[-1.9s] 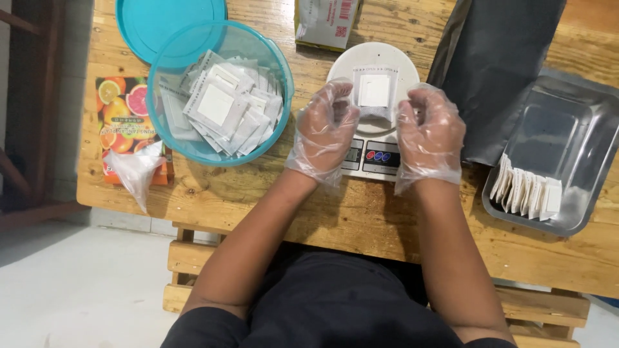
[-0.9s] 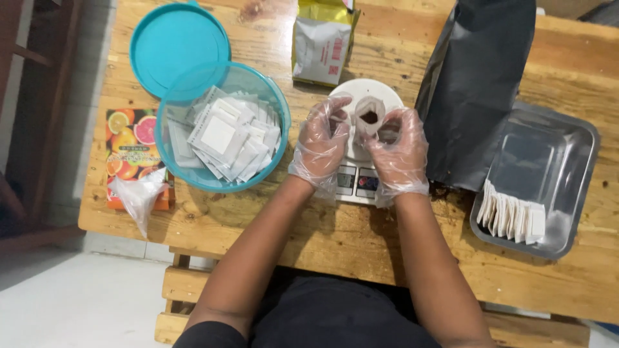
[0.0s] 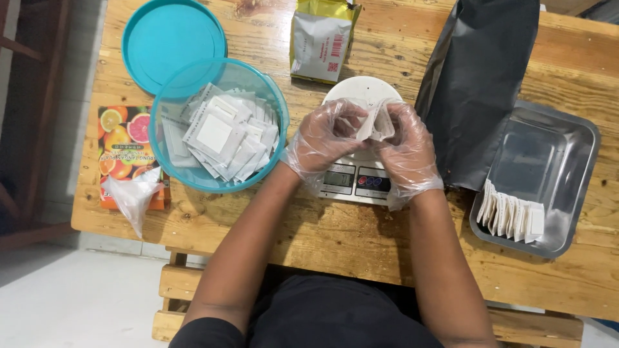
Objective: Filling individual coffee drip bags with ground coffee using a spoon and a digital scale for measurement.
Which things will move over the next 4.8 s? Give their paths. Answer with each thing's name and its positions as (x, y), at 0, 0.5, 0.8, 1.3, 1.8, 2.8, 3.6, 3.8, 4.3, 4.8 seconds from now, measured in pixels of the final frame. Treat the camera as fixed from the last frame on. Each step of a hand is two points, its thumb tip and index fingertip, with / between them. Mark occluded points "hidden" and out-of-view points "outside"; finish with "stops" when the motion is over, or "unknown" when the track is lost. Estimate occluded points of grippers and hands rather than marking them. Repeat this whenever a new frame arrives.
white paper coffee drip bag: (375, 123) (378, 129) (378, 133) (388, 160) (412, 205) (419, 211) (415, 207) (415, 206) (420, 206) (421, 204)
long metal spoon: hidden hidden hidden hidden hidden hidden hidden (440, 189) (451, 188) (452, 194)
left hand: (370, 139)/(363, 115) (378, 145)/(364, 118) (369, 139)/(364, 119) (376, 166)/(376, 143) (405, 208)/(404, 187) (415, 217)/(409, 193) (413, 211)/(405, 189) (412, 211)/(403, 189) (421, 213)/(410, 190) (416, 209)/(411, 187)
right hand: (364, 134)/(378, 108) (362, 140)/(384, 117) (362, 140)/(384, 118) (373, 167)/(395, 143) (389, 207)/(412, 189) (413, 191)/(423, 198) (424, 195)/(428, 195) (443, 201)/(445, 202) (453, 196)/(456, 187) (461, 217)/(456, 206)

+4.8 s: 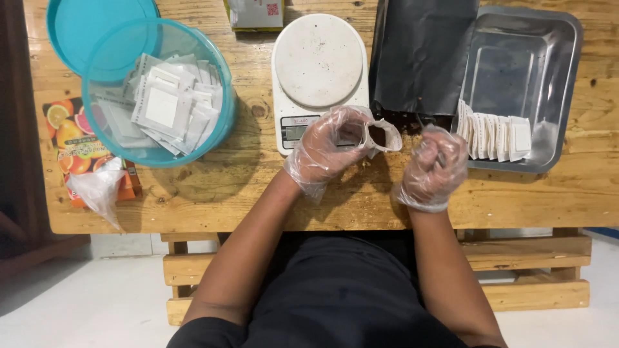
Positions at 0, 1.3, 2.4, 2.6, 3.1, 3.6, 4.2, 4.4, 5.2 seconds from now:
white paper coffee drip bag: (382, 136) (387, 131) (370, 119) (375, 121) (384, 129) (383, 129) (368, 122) (368, 120) (389, 124)
long metal spoon: (421, 122) (400, 150) (476, 151) (478, 152) (435, 156) (428, 157) (470, 151) (454, 146) hidden
left hand: (380, 144)/(372, 122) (385, 140)/(374, 118) (362, 130)/(356, 107) (367, 133)/(360, 110) (385, 134)/(372, 112) (383, 131)/(371, 111) (359, 135)/(354, 113) (359, 133)/(352, 110) (381, 135)/(373, 107)
right hand: (433, 144)/(426, 135) (417, 164)/(404, 170) (512, 164)/(507, 167) (520, 160)/(519, 155) (456, 168)/(446, 168) (452, 167)/(439, 165) (508, 155)/(539, 127) (489, 143)/(478, 145) (400, 135)/(403, 122)

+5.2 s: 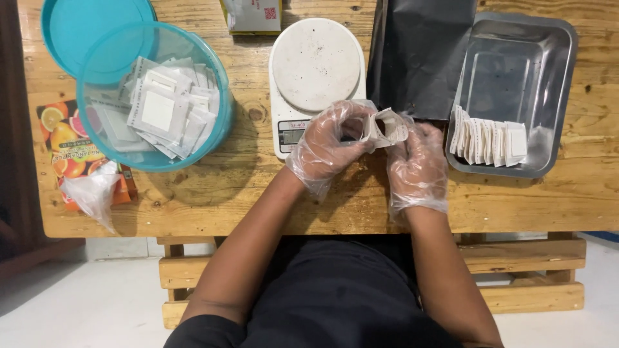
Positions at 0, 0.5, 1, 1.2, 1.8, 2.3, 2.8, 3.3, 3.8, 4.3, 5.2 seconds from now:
white paper coffee drip bag: (388, 128) (387, 131) (372, 133) (355, 132) (317, 72) (312, 64) (313, 66) (313, 66) (313, 66) (308, 60) (330, 70)
left hand: (380, 140)/(373, 111) (376, 142)/(386, 113) (370, 134)/(370, 127) (357, 129)/(350, 133) (296, 60)/(296, 60) (287, 53)/(286, 53) (281, 75)/(272, 69) (283, 85)/(272, 77) (288, 61)/(274, 39) (291, 54)/(277, 31) (307, 58)/(307, 51)
right hand: (399, 139)/(402, 126) (378, 140)/(401, 116) (381, 133)/(396, 119) (368, 131)/(383, 124) (337, 69)/(341, 63) (334, 60)/(336, 50) (350, 75)/(354, 52) (343, 79)/(349, 58) (334, 60)/(344, 42) (322, 66)/(335, 40) (342, 66)/(350, 53)

